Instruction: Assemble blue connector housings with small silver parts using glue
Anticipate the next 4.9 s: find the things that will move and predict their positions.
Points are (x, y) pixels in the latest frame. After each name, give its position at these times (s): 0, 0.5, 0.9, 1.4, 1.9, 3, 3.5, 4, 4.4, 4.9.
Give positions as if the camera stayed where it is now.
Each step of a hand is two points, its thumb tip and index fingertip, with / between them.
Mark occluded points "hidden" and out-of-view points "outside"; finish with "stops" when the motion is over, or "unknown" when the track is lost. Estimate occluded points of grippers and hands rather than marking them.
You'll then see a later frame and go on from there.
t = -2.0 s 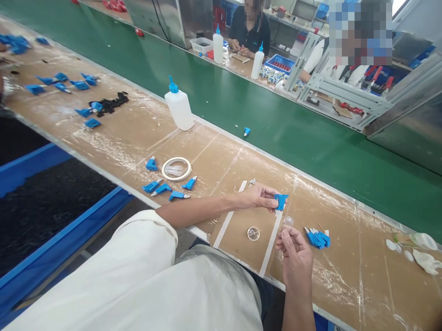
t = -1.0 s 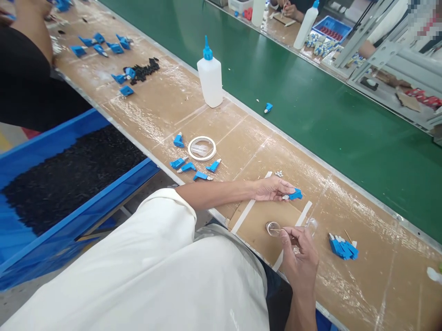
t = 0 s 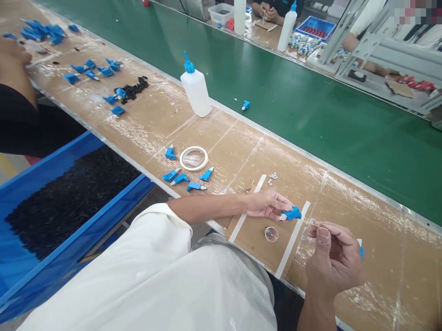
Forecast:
blue connector housing: (292, 214) (293, 214) (292, 213) (291, 214) (287, 201) (270, 158) (284, 165) (289, 172) (286, 168) (280, 161)
thin glue applicator stick: (309, 222) (304, 220) (301, 221) (300, 222) (282, 237) (273, 235) stops
small silver part: hidden hidden hidden hidden hidden (278, 178) (291, 194) (310, 217) hidden hidden
left hand: (295, 209)/(296, 213) (295, 211)/(295, 213) (294, 209)/(295, 212) (293, 210)/(296, 213) (287, 197)/(292, 202) (268, 155)/(269, 155) (284, 164)/(284, 163) (290, 171)/(290, 172) (287, 166)/(288, 166) (281, 160)/(282, 158)
right hand: (321, 228)/(322, 227) (309, 226)/(309, 225) (302, 228)/(300, 228) (304, 227)/(304, 227) (294, 237)/(292, 237) (280, 177)/(278, 182) (297, 196)/(293, 196) (313, 216)/(311, 214) (301, 207)/(297, 203) (301, 201)/(298, 207)

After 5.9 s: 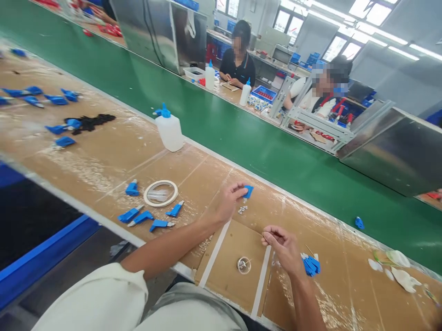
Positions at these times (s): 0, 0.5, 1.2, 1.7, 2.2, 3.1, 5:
blue connector housing: (248, 191) (264, 213) (269, 228) (269, 230) (268, 232) (267, 232) (239, 154)
blue connector housing: (359, 222) (359, 222) (359, 222) (359, 222) (359, 222) (359, 222) (303, 194)
left hand: (249, 190)/(248, 187) (263, 210)/(264, 207) (266, 227)/(270, 221) (269, 232)/(271, 224) (269, 235)/(270, 227) (268, 236)/(268, 227) (304, 195)/(302, 194)
right hand: (264, 231)/(261, 234) (272, 242)/(273, 239) (267, 239)/(269, 239) (265, 238)/(268, 241) (267, 242)/(272, 241) (267, 240)/(269, 241) (309, 323)/(297, 321)

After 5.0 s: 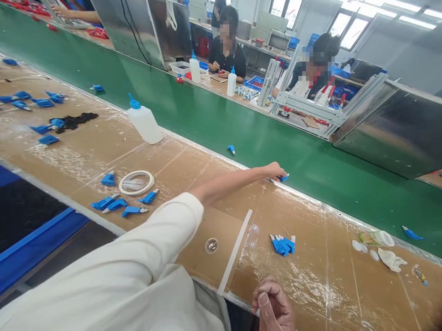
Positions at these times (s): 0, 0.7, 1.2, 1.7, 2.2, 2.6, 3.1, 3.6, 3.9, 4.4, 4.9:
blue connector housing: (283, 177) (222, 205) (223, 208) (220, 205) (222, 204) (224, 201) (225, 192) (224, 197) (219, 206) stops
thin glue applicator stick: (213, 246) (213, 246) (216, 239) (213, 241) (214, 242) (214, 241) (215, 242) (234, 232) (237, 220) (234, 218) (232, 217)
left hand: (285, 179)/(283, 178) (228, 201)/(240, 202) (230, 209)/(239, 206) (223, 211)/(230, 203) (225, 210)/(230, 201) (230, 194)/(230, 197) (228, 195)/(234, 189) (227, 202)/(237, 196) (225, 204)/(234, 207) (224, 206)/(233, 211) (226, 207)/(233, 211)
right hand: (263, 294)/(256, 293) (232, 254)/(235, 254) (214, 235)/(218, 235) (212, 238)/(213, 240) (213, 239)/(213, 242) (212, 239)/(212, 242) (213, 240)/(211, 240) (237, 232)/(237, 231) (236, 221)/(235, 220) (231, 219)/(226, 217) (227, 219)/(221, 220)

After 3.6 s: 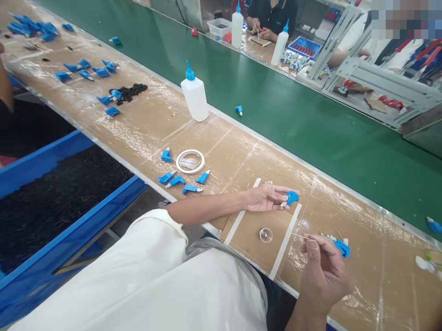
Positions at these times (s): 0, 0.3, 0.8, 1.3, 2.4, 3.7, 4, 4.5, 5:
blue connector housing: (291, 198) (289, 208) (291, 212) (290, 212) (288, 208) (270, 156) (270, 156) (271, 161) (271, 164)
thin glue applicator stick: (298, 235) (307, 226) (303, 222) (298, 220) (276, 239) (268, 233) stops
left hand: (288, 201)/(298, 195) (291, 205)/(297, 208) (294, 209)/(298, 213) (294, 209)/(297, 213) (291, 204)/(297, 209) (267, 155)/(272, 152) (267, 155)/(270, 153) (268, 159)/(272, 157) (269, 162)/(272, 159)
right hand: (310, 240)/(308, 238) (315, 231)/(316, 230) (306, 226)/(306, 225) (301, 225)/(299, 227) (289, 246)/(287, 244) (274, 181)/(271, 185) (272, 182)/(271, 187) (275, 190)/(273, 192) (277, 192)/(275, 194)

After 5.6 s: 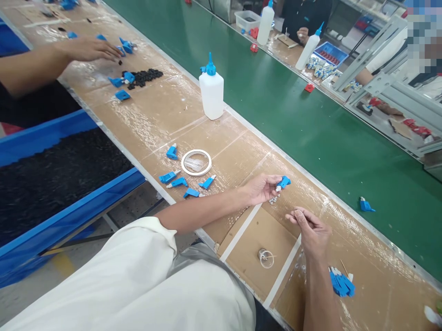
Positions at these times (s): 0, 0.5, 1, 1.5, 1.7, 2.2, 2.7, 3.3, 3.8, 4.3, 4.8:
blue connector housing: (283, 183) (289, 194) (288, 195) (285, 188) (286, 188) (284, 184) (279, 173) (282, 186) (275, 169) (278, 171) (278, 171)
blue connector housing: (366, 206) (366, 206) (366, 206) (366, 206) (366, 206) (366, 206) (333, 176) (357, 262) (350, 269) stops
small silver part: (294, 211) (304, 221) (304, 221) (291, 217) (302, 216) hidden hidden hidden hidden hidden hidden
left hand: (281, 180)/(285, 180) (291, 190)/(295, 191) (291, 190)/(294, 191) (284, 183)/(289, 185) (288, 185)/(290, 187) (283, 181)/(289, 180) (279, 171)/(284, 170) (280, 184)/(285, 183) (273, 167)/(276, 166) stops
right hand: (296, 210)/(294, 209) (304, 223)/(302, 216) (304, 220)/(304, 218) (292, 218)/(292, 215) (303, 216)/(300, 215) (288, 207)/(286, 210) (327, 173)/(336, 173) (346, 259)/(345, 261) (301, 215)/(296, 214) (280, 195)/(281, 204) (289, 196)/(289, 196)

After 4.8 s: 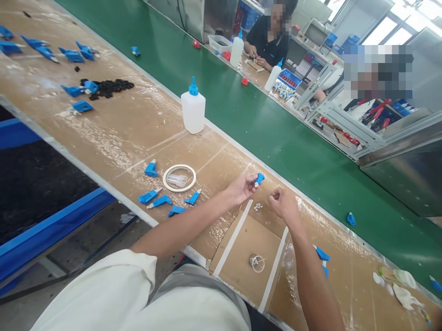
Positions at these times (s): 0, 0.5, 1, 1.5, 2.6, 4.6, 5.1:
blue connector housing: (259, 179) (264, 190) (269, 196) (286, 209) (286, 219) (270, 152) (270, 152)
blue connector housing: (351, 219) (351, 219) (351, 219) (351, 219) (351, 219) (301, 189) (318, 244)
small silver part: hidden hidden hidden (292, 227) (281, 230) hidden hidden
left hand: (257, 177)/(259, 176) (260, 187)/(263, 185) (264, 193)/(268, 191) (284, 208)/(286, 204) (287, 226)/(289, 217) (311, 192)/(307, 188) (325, 254)/(315, 235)
right hand: (270, 200)/(270, 200) (283, 219)/(279, 215) (291, 228)/(284, 224) (290, 232)/(289, 230) (282, 231)/(282, 233) unknown

